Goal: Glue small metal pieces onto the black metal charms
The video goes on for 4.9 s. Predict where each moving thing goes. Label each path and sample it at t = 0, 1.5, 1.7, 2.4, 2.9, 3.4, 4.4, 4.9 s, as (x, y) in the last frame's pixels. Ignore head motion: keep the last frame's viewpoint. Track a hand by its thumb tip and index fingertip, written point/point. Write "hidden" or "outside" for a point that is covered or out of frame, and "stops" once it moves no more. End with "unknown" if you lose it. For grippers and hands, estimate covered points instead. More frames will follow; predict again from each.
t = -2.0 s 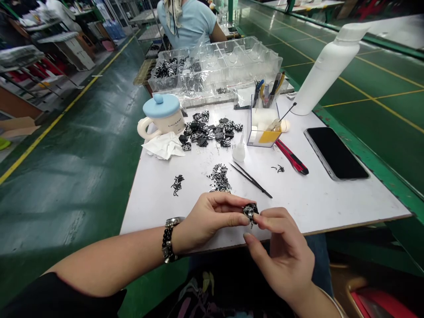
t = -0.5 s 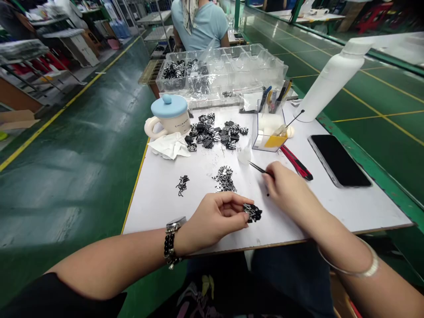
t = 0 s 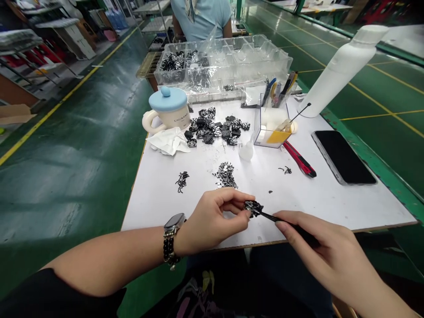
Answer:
black metal charm: (253, 208) (257, 210) (257, 211) (258, 215) (257, 214) (259, 214) (259, 217) (257, 210)
black tweezers: (288, 226) (284, 229) (285, 229) (294, 236) (294, 233) (295, 234) (297, 236) (292, 195)
left hand: (251, 214)/(255, 201) (257, 218)/(258, 204) (260, 218)/(258, 205) (256, 223)/(259, 209) (255, 223)/(259, 208) (257, 221)/(258, 208) (255, 225)/(260, 212) (259, 213)/(257, 203)
right hand: (284, 227)/(274, 219) (280, 234)/(276, 221) (279, 235)/(276, 223) (286, 236)/(282, 229) (286, 234)/(282, 230) (286, 234)/(282, 230) (289, 240)/(282, 233) (288, 197)/(288, 191)

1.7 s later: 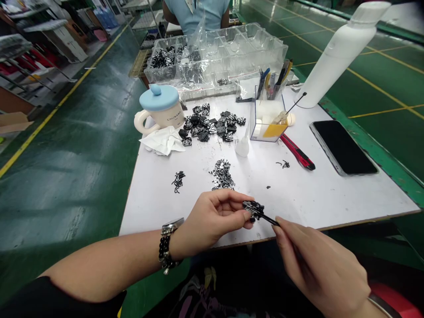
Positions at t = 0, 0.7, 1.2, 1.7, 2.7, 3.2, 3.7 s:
black tweezers: (282, 227) (290, 234) (290, 231) (291, 232) (293, 234) (289, 190) (262, 175)
left hand: (256, 216)/(254, 202) (252, 221)/(255, 206) (252, 221)/(255, 206) (253, 220)/(254, 206) (251, 223)/(256, 210) (255, 211)/(253, 201) (252, 207)/(250, 200)
right hand: (277, 232)/(273, 220) (283, 233)/(279, 226) (284, 231)/(279, 228) (283, 231)/(279, 227) (286, 237)/(279, 230) (285, 193)/(286, 186) (264, 180)/(262, 171)

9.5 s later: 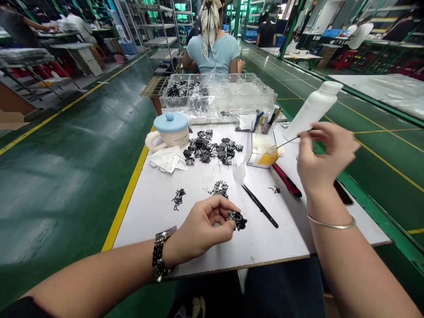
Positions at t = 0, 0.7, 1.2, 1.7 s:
black metal charm: (237, 221) (249, 237) (251, 244) (252, 250)
thin glue applicator stick: (293, 139) (280, 144) stops
left hand: (236, 226)/(238, 215) (249, 239)/(249, 228) (254, 247)/(249, 237) (255, 252)/(246, 241)
right hand: (294, 139)/(299, 124) (247, 245)/(247, 223) (249, 254)/(250, 233) (249, 260)/(251, 237)

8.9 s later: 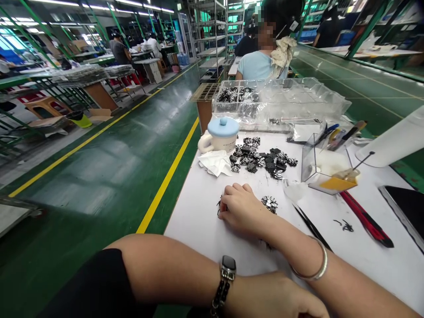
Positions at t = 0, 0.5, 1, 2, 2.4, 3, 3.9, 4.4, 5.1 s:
black metal charm: hidden (322, 297) (322, 281) (333, 290) (337, 299) outside outside (331, 278) (322, 262)
small curved black metal piece: hidden (309, 231) (359, 285) (344, 298) (345, 303) hidden hidden hidden hidden
right hand: (222, 212)/(225, 214) (316, 235)/(319, 238) (368, 295)/(373, 294) (361, 307)/(352, 308) (360, 309)/(356, 314) outside (387, 265)/(364, 247) (341, 218)/(340, 222) (365, 289)/(350, 289)

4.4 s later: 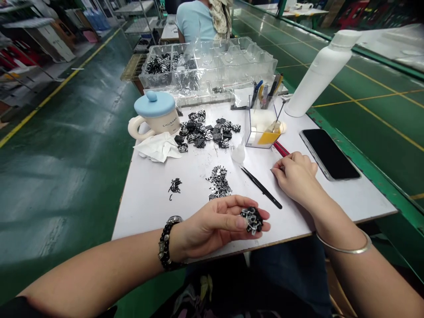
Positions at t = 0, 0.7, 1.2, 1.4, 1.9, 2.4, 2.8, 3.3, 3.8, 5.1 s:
black metal charm: (252, 221) (249, 211) (248, 209) (246, 207) (247, 207) (249, 207) (256, 209) (253, 223) (250, 231) (250, 226)
left hand: (250, 226)/(256, 207) (251, 212)/(252, 202) (250, 208)/(249, 200) (248, 207)/(246, 199) (247, 207)/(246, 199) (245, 205)/(252, 199) (250, 226)/(252, 193) (248, 230)/(260, 218) (247, 235)/(256, 230) (248, 239)/(252, 236)
right hand: (275, 168)/(275, 172) (276, 218)/(265, 223) (271, 218)/(257, 217) (271, 222)/(255, 218) (269, 222)/(262, 214) (261, 219)/(261, 194) (262, 216)/(255, 205) (259, 224)/(251, 216) (257, 230)/(246, 225) (250, 237)/(250, 219)

